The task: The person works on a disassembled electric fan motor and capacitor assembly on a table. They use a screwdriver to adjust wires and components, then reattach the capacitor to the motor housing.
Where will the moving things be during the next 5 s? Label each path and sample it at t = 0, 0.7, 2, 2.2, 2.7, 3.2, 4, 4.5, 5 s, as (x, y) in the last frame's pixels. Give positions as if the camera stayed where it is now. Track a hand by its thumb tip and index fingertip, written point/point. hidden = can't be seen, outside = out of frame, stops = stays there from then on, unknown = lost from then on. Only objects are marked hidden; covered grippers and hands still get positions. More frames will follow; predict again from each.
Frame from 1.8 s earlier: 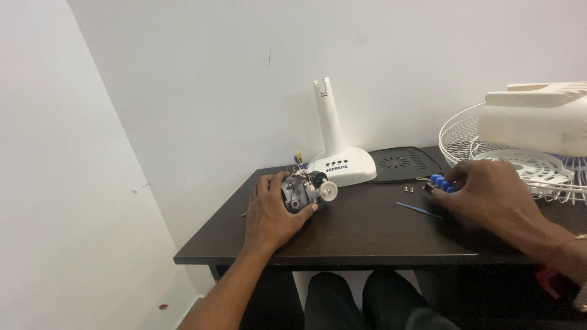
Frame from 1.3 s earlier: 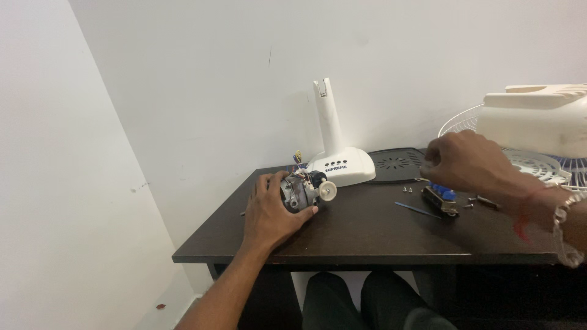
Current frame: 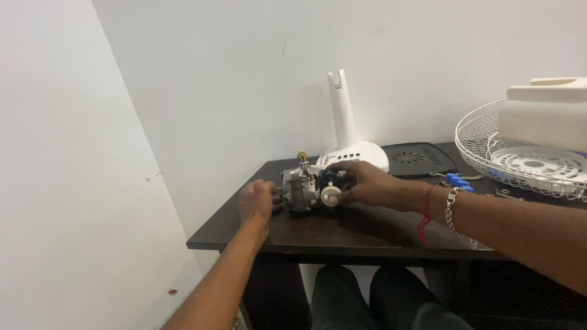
grey metal fan motor: (305, 189) (305, 188) (297, 165) (298, 161) (319, 159) (311, 164) (322, 154) (322, 165) (295, 174)
white plastic capacitor bracket with pivot pin: hidden hidden (305, 131) (305, 131) hidden hidden (304, 124) (330, 104) (350, 83)
left hand: (271, 186)/(271, 188) (273, 188)/(256, 181) (277, 189)/(281, 171) (276, 173)/(279, 164) (303, 172)/(310, 175) (328, 177)/(287, 168) (325, 191)/(310, 133) (323, 194)/(284, 116) (307, 175)/(291, 173)
right hand: (336, 200)/(331, 170) (340, 202)/(332, 169) (329, 171)/(324, 136) (327, 146)/(326, 131) (333, 113)/(343, 115) (331, 117)/(339, 113) (336, 118)/(319, 138) (333, 78)/(324, 85) (343, 55)/(343, 41)

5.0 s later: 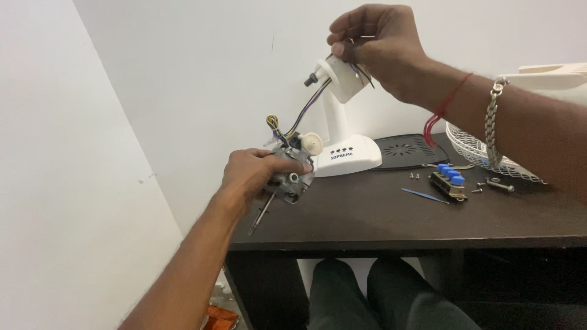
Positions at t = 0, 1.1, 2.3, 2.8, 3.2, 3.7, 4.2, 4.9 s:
grey metal fan motor: (291, 171) (293, 196) (291, 195) (293, 196) (303, 192) (306, 191) (309, 191) (313, 189)
white plastic capacitor bracket with pivot pin: (343, 77) (368, 182) (358, 186) (350, 177) (352, 169) stops
left hand: (303, 171)/(287, 169) (306, 195)/(282, 190) (289, 168)/(303, 186) (292, 170)/(308, 188) (300, 165)/(310, 183) (300, 165)/(298, 180) (300, 163)/(307, 185) (301, 162)/(292, 179)
right hand: (336, 49)/(336, 35) (365, 166)/(366, 160) (361, 186)/(355, 169) (365, 165)/(352, 167) (356, 164)/(358, 162) (355, 185)/(355, 155) (356, 179)/(362, 154) (352, 192)/(355, 174)

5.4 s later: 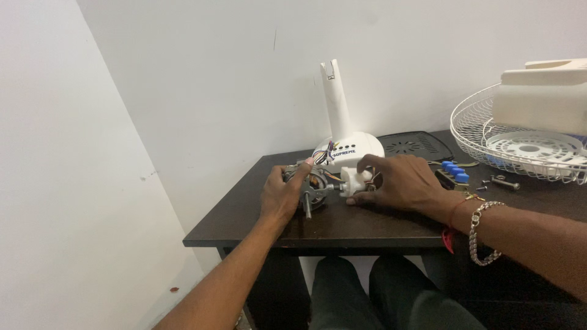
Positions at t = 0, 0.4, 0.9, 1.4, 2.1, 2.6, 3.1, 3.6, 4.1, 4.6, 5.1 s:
left hand: (306, 162)/(295, 177) (310, 162)/(295, 172) (309, 164)/(294, 171) (313, 167)/(300, 172) (311, 167)/(300, 171) (306, 171)/(303, 171) (305, 173)/(304, 173) (308, 180)/(299, 173) (314, 180)/(299, 172) (318, 183)/(302, 179) (315, 177)/(308, 180)
right hand: (352, 205)/(364, 176) (351, 196)/(352, 161) (351, 200)/(347, 186) (352, 206)/(344, 188) (349, 201)/(348, 187) (348, 196)/(350, 189) (350, 201)/(347, 188) (346, 197)/(348, 191) (348, 199)/(349, 188) (349, 197)/(349, 182) (348, 196)/(345, 178)

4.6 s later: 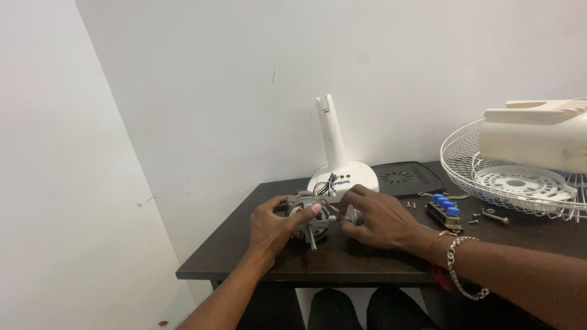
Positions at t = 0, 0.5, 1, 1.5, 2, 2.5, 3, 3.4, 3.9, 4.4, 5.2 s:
left hand: (314, 211)/(299, 205) (311, 205)/(304, 207) (312, 204)/(304, 209) (316, 207)/(306, 208) (313, 203)/(301, 208) (317, 205)/(308, 209) (314, 202)/(304, 207) (317, 203)/(307, 210) (319, 208)/(305, 207) (322, 206)/(300, 202) (323, 202)/(305, 206)
right hand: (344, 225)/(345, 209) (344, 223)/(341, 206) (344, 227)/(342, 210) (349, 236)/(348, 218) (344, 226)/(349, 213) (343, 222)/(348, 208) (343, 223)/(344, 211) (343, 223)/(351, 220) (345, 226)/(344, 219) (350, 228)/(343, 209) (348, 226)/(344, 212)

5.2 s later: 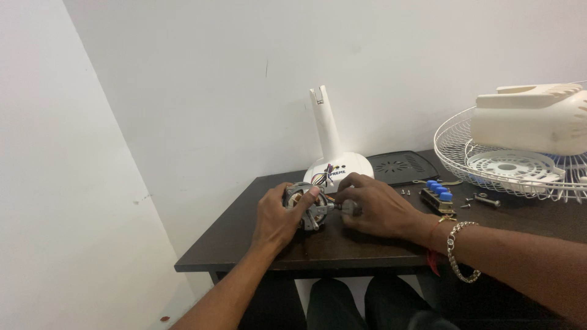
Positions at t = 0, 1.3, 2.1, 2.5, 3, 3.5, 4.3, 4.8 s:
left hand: (316, 193)/(299, 198) (315, 195)/(306, 197) (309, 198)/(294, 184) (311, 197)/(295, 185) (311, 196)/(294, 187) (309, 196)/(296, 187) (306, 197)/(297, 189) (304, 197)/(297, 189)

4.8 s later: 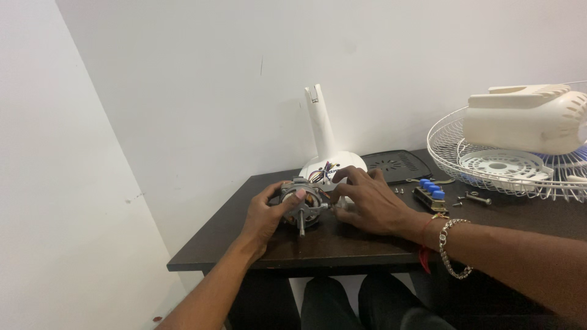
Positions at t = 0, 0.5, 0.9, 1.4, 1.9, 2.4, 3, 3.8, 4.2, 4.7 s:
left hand: (301, 196)/(294, 188) (286, 187)/(295, 194) (285, 186)/(294, 193) (286, 187)/(293, 196) stops

